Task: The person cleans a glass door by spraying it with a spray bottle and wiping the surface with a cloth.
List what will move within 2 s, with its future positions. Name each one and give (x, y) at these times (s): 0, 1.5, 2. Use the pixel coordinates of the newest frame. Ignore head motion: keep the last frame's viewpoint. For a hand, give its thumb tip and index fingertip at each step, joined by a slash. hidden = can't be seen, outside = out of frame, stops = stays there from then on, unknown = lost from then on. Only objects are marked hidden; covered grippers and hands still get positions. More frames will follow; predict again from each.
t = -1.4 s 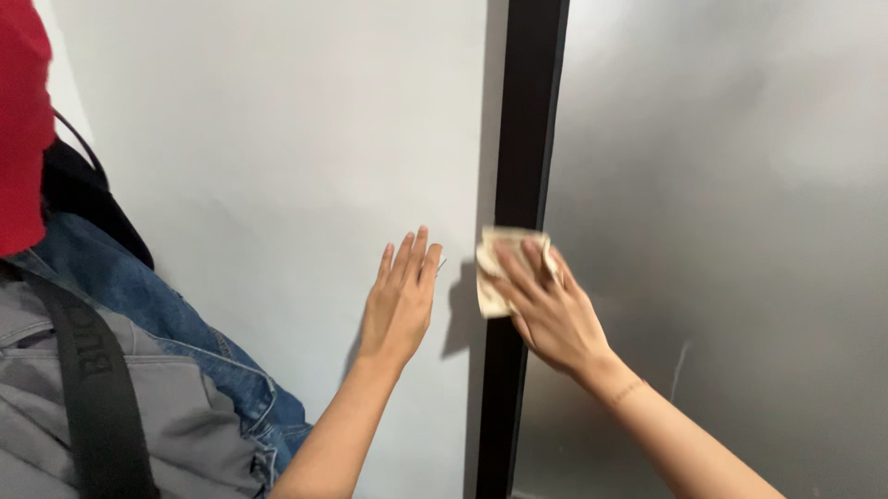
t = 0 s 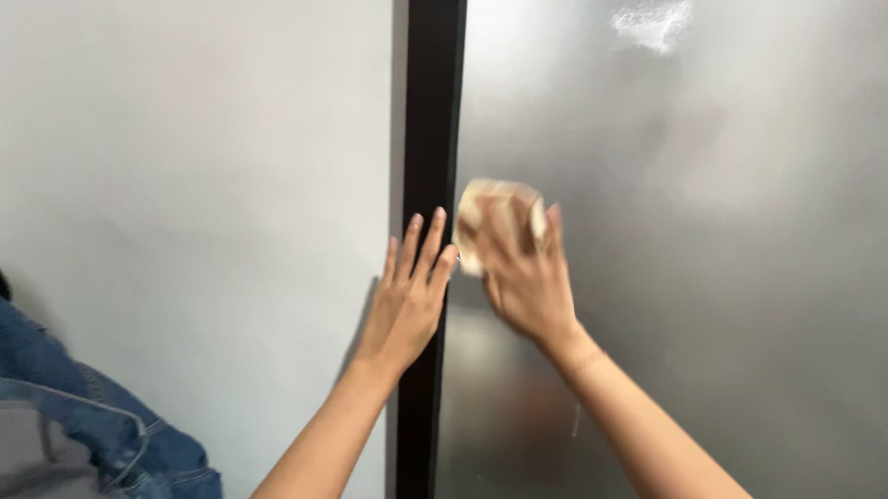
beige cleaning cloth: (497, 223) (700, 291) (766, 244)
small translucent spray bottle: (455, 258) (609, 264) (648, 225)
left hand: (430, 278)/(450, 247) (583, 277)/(605, 245) (623, 237)/(647, 204)
right hand: (490, 260)/(465, 219) (695, 319)/(675, 279) (743, 279)/(733, 234)

